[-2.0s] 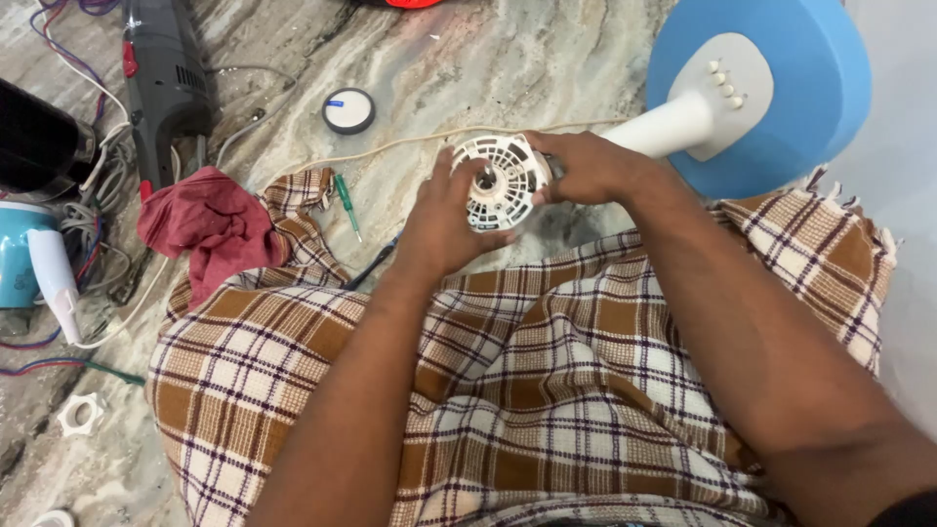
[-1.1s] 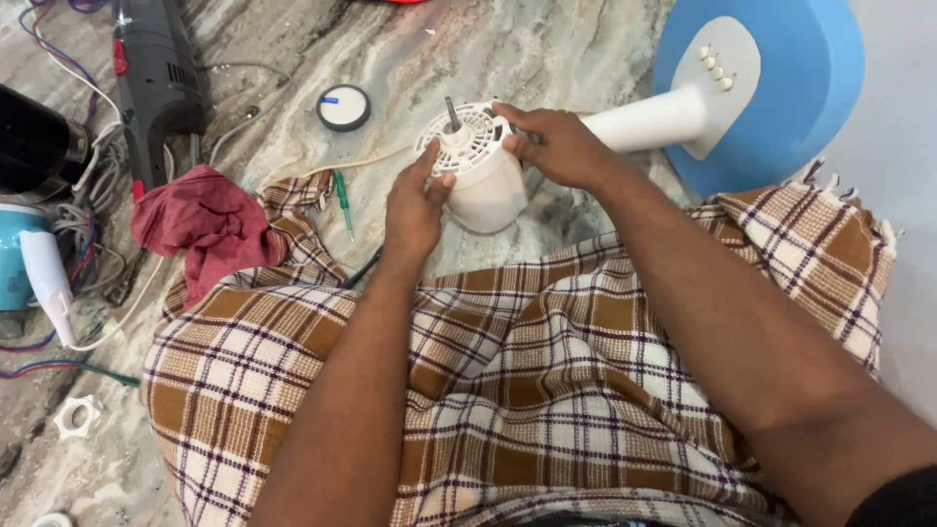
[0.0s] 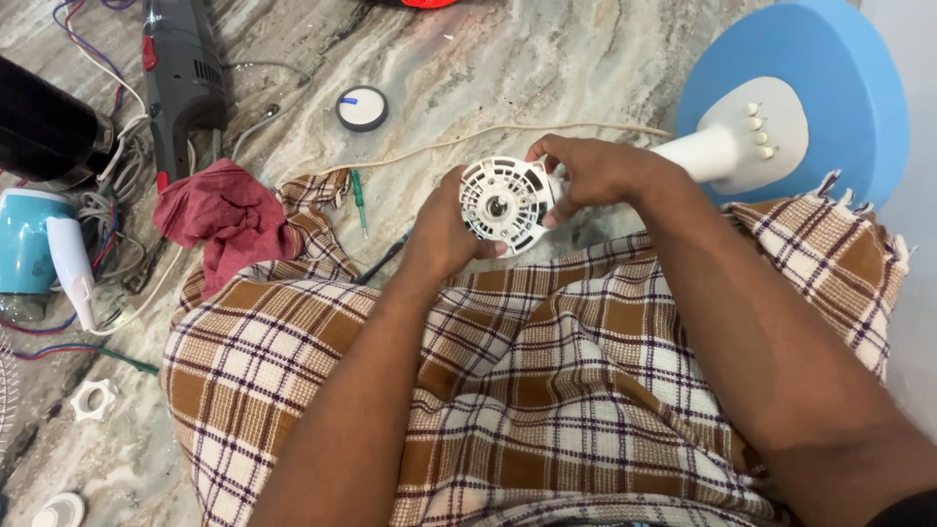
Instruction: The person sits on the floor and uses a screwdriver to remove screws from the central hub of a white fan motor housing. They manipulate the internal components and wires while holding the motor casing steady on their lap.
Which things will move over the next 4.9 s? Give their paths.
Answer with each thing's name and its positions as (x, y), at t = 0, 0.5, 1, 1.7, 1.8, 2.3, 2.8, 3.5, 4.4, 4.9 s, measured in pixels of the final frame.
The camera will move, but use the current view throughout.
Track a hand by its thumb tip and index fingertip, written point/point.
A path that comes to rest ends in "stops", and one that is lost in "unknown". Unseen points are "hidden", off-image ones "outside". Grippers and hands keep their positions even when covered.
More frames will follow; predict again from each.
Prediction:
left hand: (503, 253)/(470, 170) (461, 194)/(462, 181) (477, 188)/(472, 175) (486, 192)/(474, 165) (483, 195)/(472, 167) (481, 205)/(471, 173) (487, 206)/(477, 173) (493, 242)/(468, 172) stops
right hand: (554, 223)/(534, 162) (533, 175)/(543, 175) (536, 176)/(551, 178) (543, 248)/(535, 162) (543, 247)/(535, 163) (539, 243)/(534, 166) (539, 243)/(530, 163) (538, 240)/(534, 166) (530, 249)/(530, 179) (535, 248)/(531, 166)

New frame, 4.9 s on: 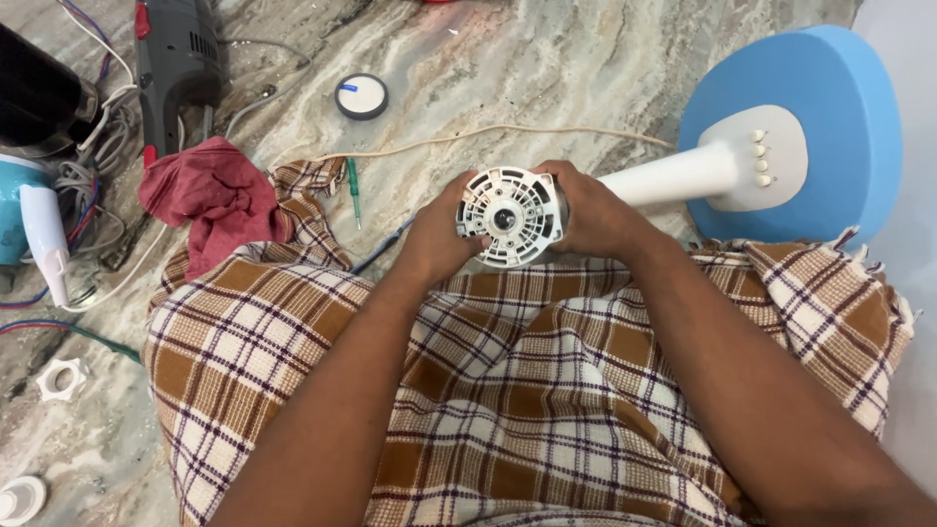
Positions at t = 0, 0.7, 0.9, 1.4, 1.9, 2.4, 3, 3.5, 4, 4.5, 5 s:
table fan with white motor housing and blue base: (508, 217) (514, 216) (514, 215) (515, 212) (514, 218) (515, 216) (504, 207) (505, 210) (508, 211) (511, 211) (519, 189)
left hand: (490, 248)/(471, 170) (513, 274)/(471, 173) (514, 275)/(473, 171) (513, 271)/(473, 163) (510, 282)/(479, 169) (515, 275)/(471, 169) (515, 268)/(462, 167) (508, 272)/(459, 169) (509, 275)/(462, 167) (487, 267)/(437, 167) (71, 383)/(26, 392)
right hand: (535, 256)/(536, 173) (534, 264)/(538, 163) (540, 266)/(533, 159) (574, 226)/(559, 178) (569, 220)/(559, 185) (572, 224)/(555, 179) (569, 224)/(550, 172) (538, 263)/(517, 168) (537, 261)/(518, 170) (544, 247)/(527, 166) (549, 227)/(539, 150)

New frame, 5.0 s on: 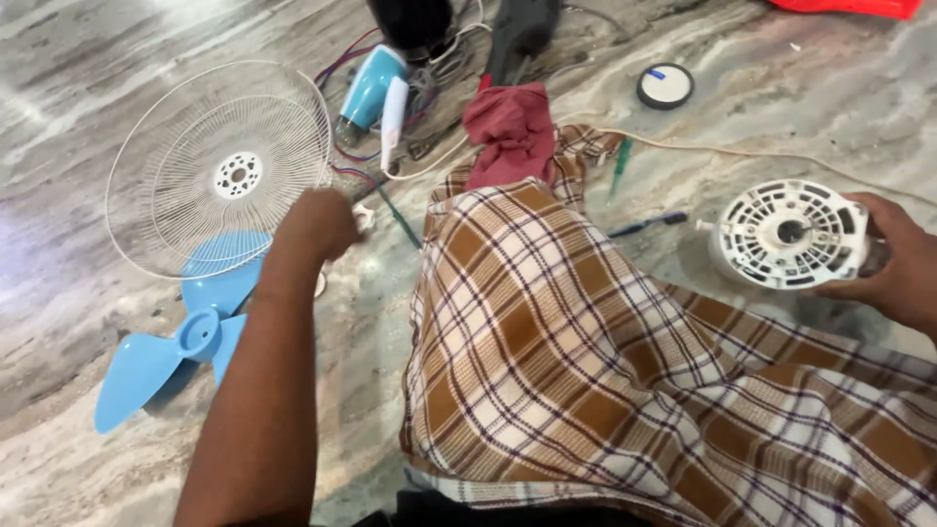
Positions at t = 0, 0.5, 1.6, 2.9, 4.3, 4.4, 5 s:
table fan with white motor housing and blue base: (791, 234) (782, 245) (770, 245) stops
small metal screw: hidden hidden (773, 192) (758, 275) stops
left hand: (361, 236)/(337, 229) (353, 304)/(341, 302) (766, 181)/(764, 169) (757, 279)/(754, 269) (754, 270)/(748, 259) stops
right hand: (810, 287)/(841, 201) (805, 306)/(837, 209) (783, 303)/(817, 209) stops

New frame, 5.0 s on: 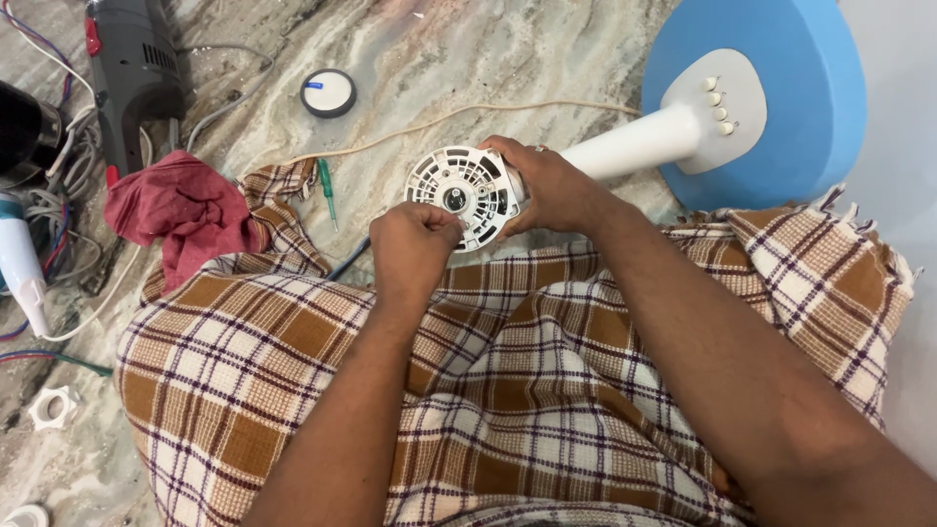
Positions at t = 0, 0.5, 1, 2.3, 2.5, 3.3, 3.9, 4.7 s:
green screwdriver: (326, 190) (326, 190) (333, 198) (418, 192) (433, 200) (446, 204) (446, 209) (445, 217)
left hand: (459, 225)/(454, 223) (418, 198)/(414, 194) (333, 172)/(321, 168) (421, 192)/(405, 153) (436, 206)/(422, 163) (458, 211)/(450, 172) (465, 221)/(481, 194) (476, 231)/(473, 207)

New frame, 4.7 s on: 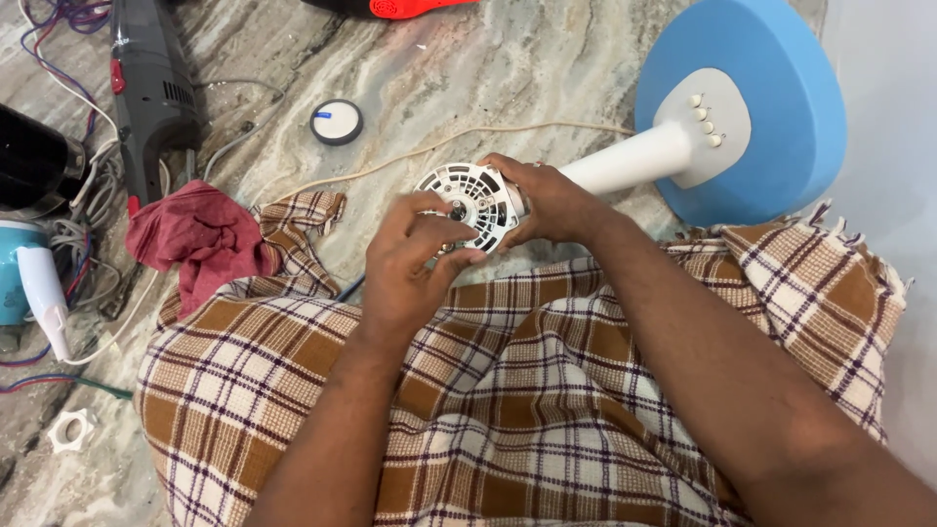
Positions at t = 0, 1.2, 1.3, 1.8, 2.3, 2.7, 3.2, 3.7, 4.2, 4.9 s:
left hand: (476, 249)/(472, 226) (462, 228)/(460, 201) (460, 225)/(458, 197) (462, 235)/(468, 218) (463, 227)/(484, 215) (459, 238)/(456, 221) (461, 227)/(462, 212) (469, 234)/(475, 218) (459, 229)/(461, 229) (479, 241)/(490, 218)

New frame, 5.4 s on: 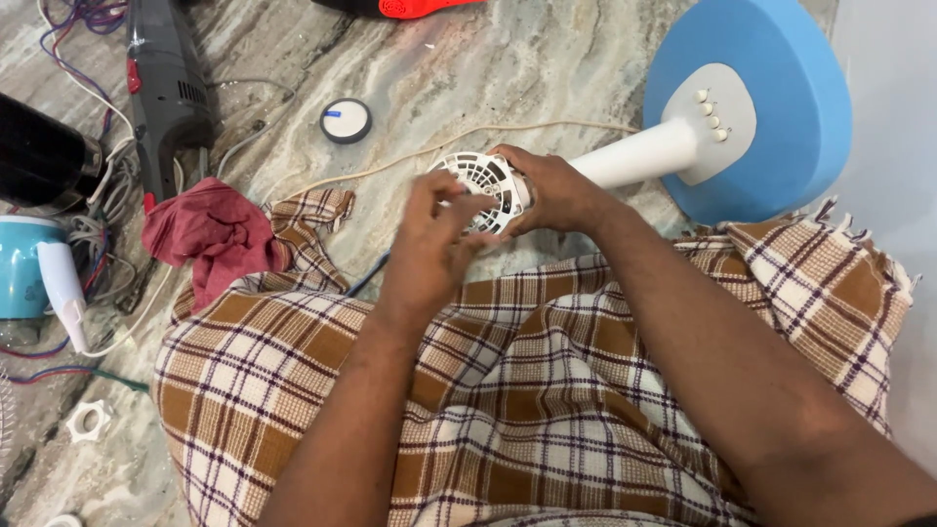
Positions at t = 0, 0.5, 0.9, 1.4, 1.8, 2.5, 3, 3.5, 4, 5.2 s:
green screwdriver: hidden hidden hidden (458, 210) (460, 212) (454, 218) (458, 221) (449, 219) (443, 193) (474, 290)
left hand: (489, 237)/(495, 207) (478, 227)/(478, 201) (473, 217)/(474, 199) (469, 213)/(473, 190) (455, 206)/(468, 183) (476, 218)/(474, 193) (479, 219)/(483, 201) (466, 214)/(476, 195) (467, 216)/(470, 199) (445, 245)/(465, 234)

